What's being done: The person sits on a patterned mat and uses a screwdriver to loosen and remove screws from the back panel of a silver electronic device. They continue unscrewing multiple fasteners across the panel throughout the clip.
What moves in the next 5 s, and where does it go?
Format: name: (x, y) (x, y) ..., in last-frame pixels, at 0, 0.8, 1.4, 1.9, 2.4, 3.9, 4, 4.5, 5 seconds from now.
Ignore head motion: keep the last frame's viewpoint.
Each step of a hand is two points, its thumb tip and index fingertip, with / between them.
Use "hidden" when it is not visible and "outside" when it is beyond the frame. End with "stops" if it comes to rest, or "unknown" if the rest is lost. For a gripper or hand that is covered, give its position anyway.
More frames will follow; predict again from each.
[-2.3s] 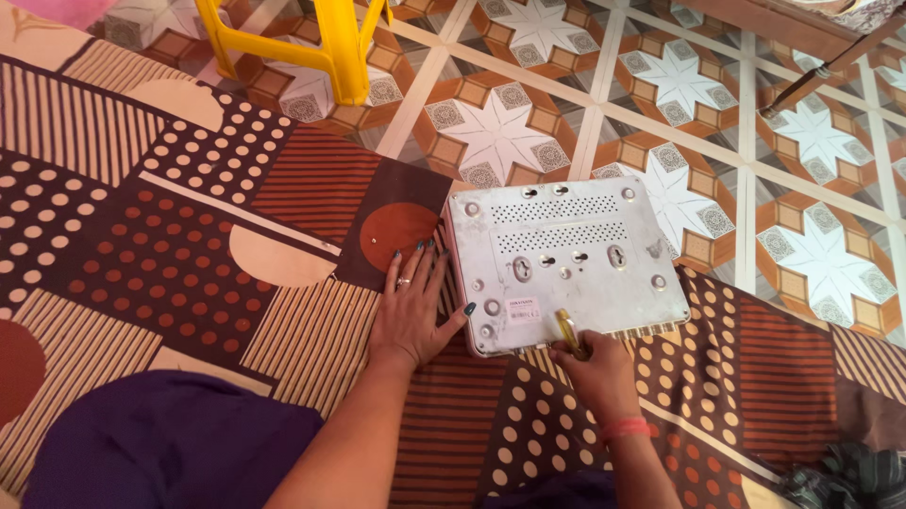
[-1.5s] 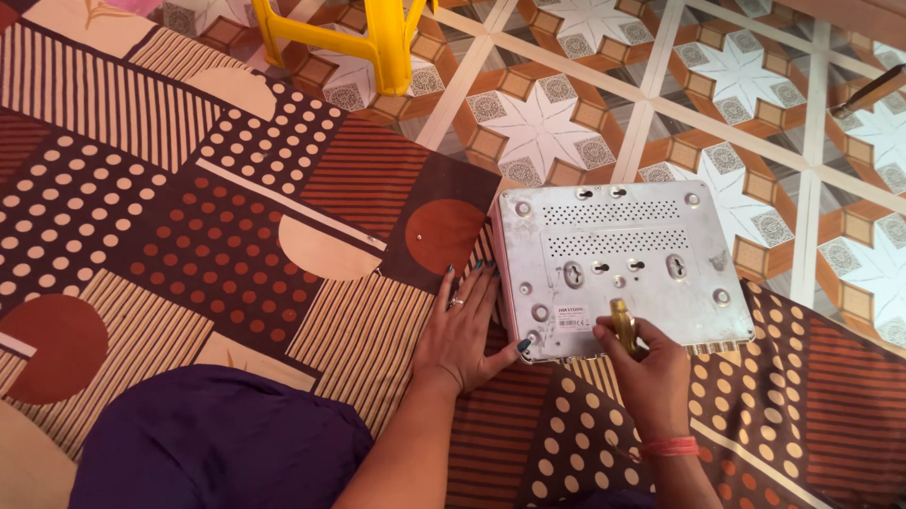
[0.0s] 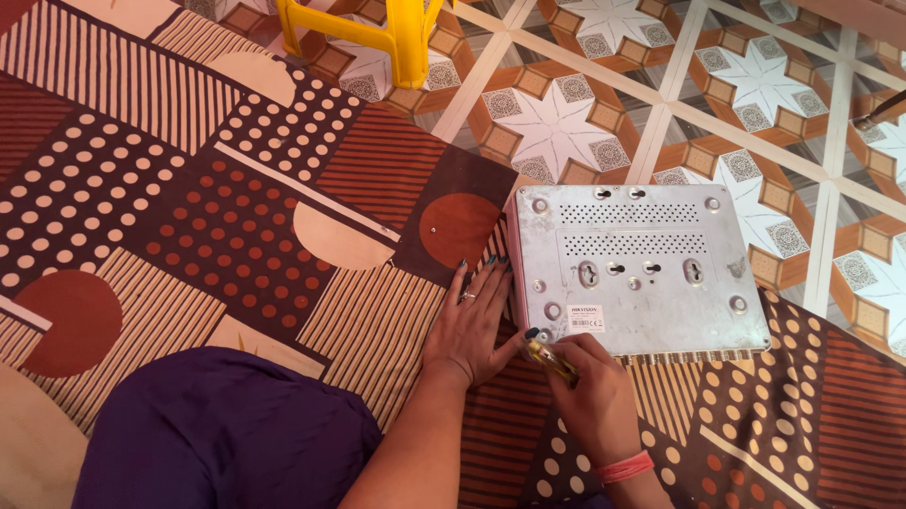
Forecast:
yellow-handled screwdriver: (551, 361) (557, 352) (563, 348) (651, 346) (613, 362) (597, 354) (596, 354) (598, 355) (618, 351)
right hand: (548, 363)/(552, 352) (545, 354)/(558, 354) (546, 356)/(561, 346) (635, 339)/(633, 333) (596, 355)/(605, 346) (580, 348)/(592, 339) (577, 349)/(590, 338) (580, 351)/(593, 342) (601, 340)/(612, 335)

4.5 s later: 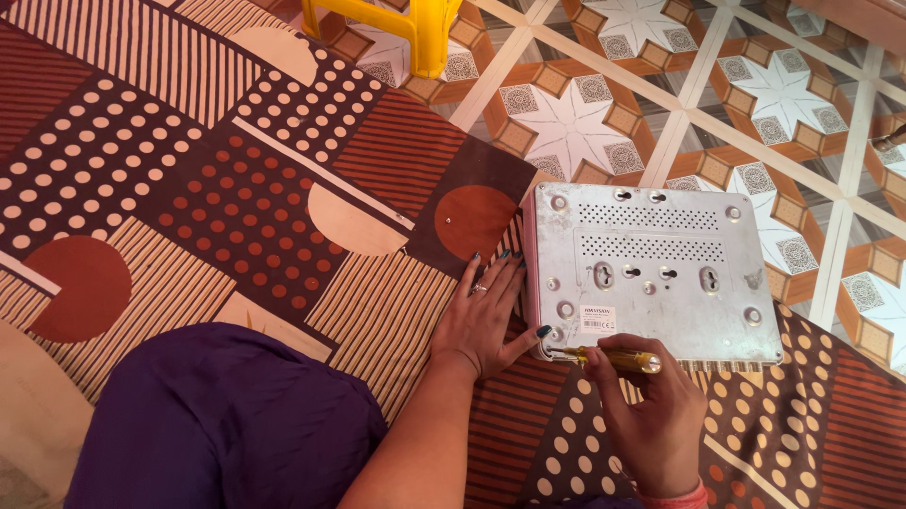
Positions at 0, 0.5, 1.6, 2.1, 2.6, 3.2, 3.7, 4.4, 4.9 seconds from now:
yellow-handled screwdriver: (612, 358) (632, 355) (574, 349) (575, 345) (573, 341) (596, 329) (663, 341) (633, 363) (627, 363)
right hand: (593, 353)/(607, 345) (616, 343)/(627, 339) (556, 346)/(568, 346) (555, 344)/(571, 349) (548, 341)/(578, 346) (574, 331)/(570, 340) (667, 325)/(647, 325) (623, 358)/(628, 348) (617, 357)/(624, 346)

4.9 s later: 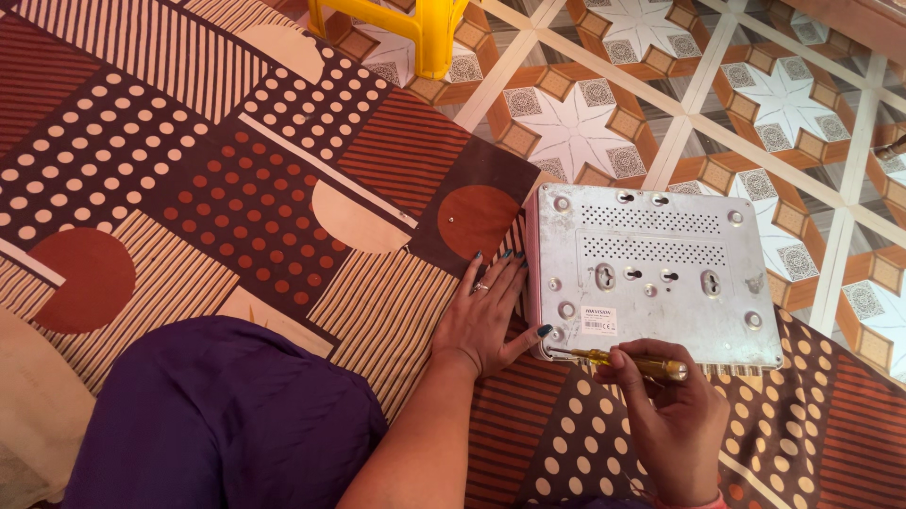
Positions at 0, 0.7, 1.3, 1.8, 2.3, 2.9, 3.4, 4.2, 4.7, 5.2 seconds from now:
yellow-handled screwdriver: (628, 363) (610, 358) (567, 371) (568, 373) (563, 368) (557, 363) (560, 356) (583, 373) hidden hidden
left hand: (546, 331)/(517, 266) (539, 329)/(525, 258) (533, 365)/(543, 352) (536, 364)/(542, 353) (539, 361)/(539, 352) (539, 363)/(541, 352) (540, 362)/(547, 350) (529, 370)/(552, 353) (540, 368)/(547, 351) (539, 360)/(540, 349)
right hand: (619, 358)/(625, 347) (604, 357)/(608, 349) (588, 380)/(577, 369) (577, 372)/(582, 366) (566, 346)/(600, 341) (582, 363)/(588, 361) (573, 341)/(599, 339) (596, 387)/(604, 377) (577, 346)/(583, 354) (573, 365)/(578, 365)

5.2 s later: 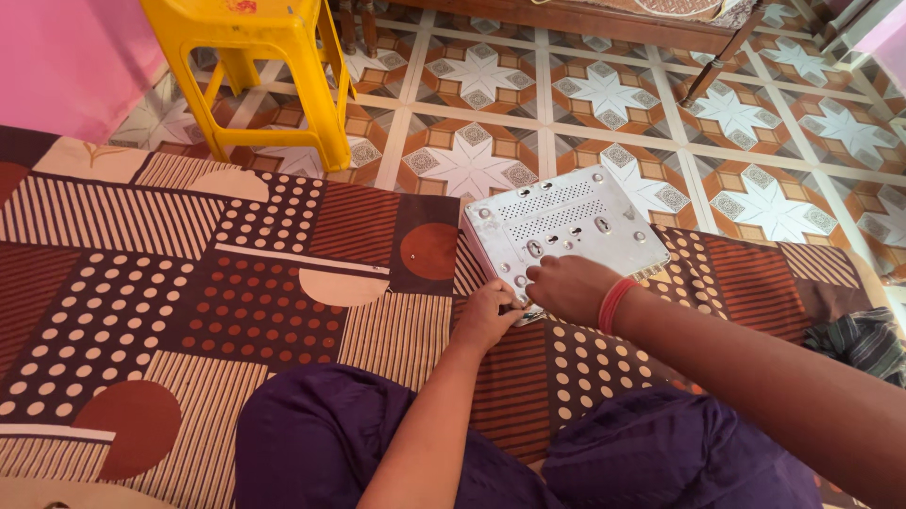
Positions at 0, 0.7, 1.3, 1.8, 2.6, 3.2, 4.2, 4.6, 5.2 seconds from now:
right hand: (543, 294)/(547, 294) (557, 289)/(555, 300) (549, 298)/(553, 294) (554, 299)/(555, 276) (547, 295)/(551, 304) (539, 291)/(552, 288) (542, 300)/(549, 297) (539, 298)/(551, 303) (545, 300)/(559, 298)

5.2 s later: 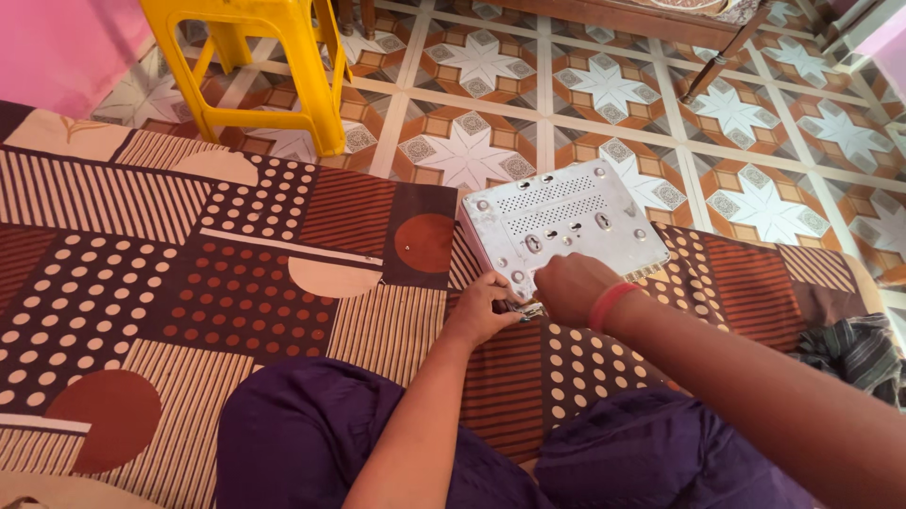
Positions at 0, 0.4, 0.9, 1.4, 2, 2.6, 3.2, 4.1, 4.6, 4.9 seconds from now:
yellow-handled screwdriver: (546, 293) (550, 293) (546, 292) (543, 292) (533, 299) (545, 296) (539, 287) (542, 288) (543, 289) (625, 257)
left hand: (520, 320)/(522, 302) (519, 314)/(520, 304) (519, 322)/(524, 300) (520, 313)/(520, 304) (520, 322)/(525, 300) (522, 319)/(520, 301) (518, 309)/(515, 301) (515, 320)/(521, 300) (519, 322)/(522, 293) (519, 319)/(512, 263)
right hand: (545, 299)/(559, 297) (553, 281)/(570, 298) (554, 293)/(559, 293) (541, 279)/(558, 274) (546, 286)/(556, 288) (558, 296)/(558, 286) (547, 286)/(556, 291) (544, 283)/(554, 278) (553, 283)/(569, 288) (643, 259)/(639, 273)

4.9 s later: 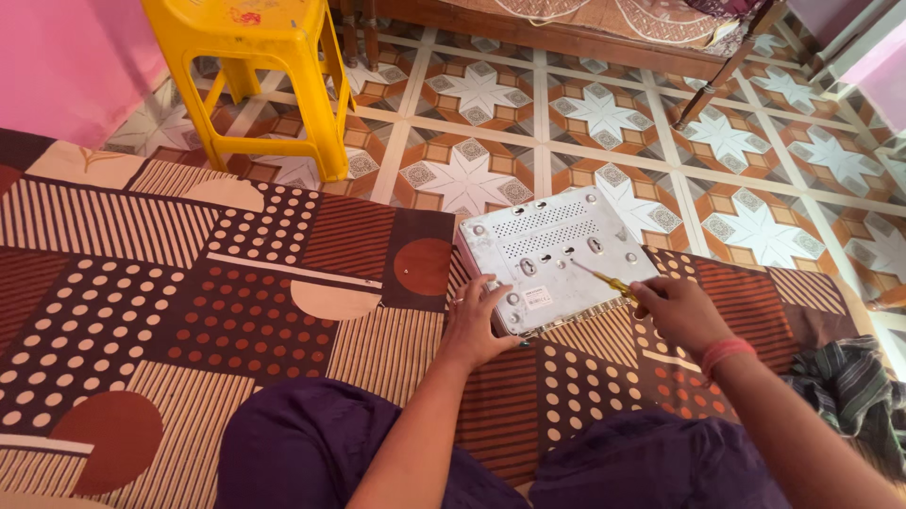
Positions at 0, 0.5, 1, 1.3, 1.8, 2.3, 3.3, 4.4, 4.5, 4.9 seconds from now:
yellow-handled screwdriver: (617, 286) (635, 302) (562, 306) (575, 292) (569, 295) (566, 301) (628, 297) (661, 298) (661, 299) (669, 296)
left hand: (515, 346)/(507, 291) (514, 333)/(493, 270) (491, 314)/(457, 265) (440, 300)/(431, 265) (375, 295)/(361, 280) (364, 288)/(358, 287) (639, 301)/(638, 295) (625, 322)/(627, 314) stops
right hand: (634, 288)/(632, 302) (645, 316)/(628, 321) (581, 315)/(574, 317) (591, 299)/(579, 311) (586, 305)/(576, 324) (583, 308)/(574, 320) (644, 301)/(626, 309) (676, 303)/(651, 308) (678, 303)/(650, 307) (682, 301)/(672, 308)

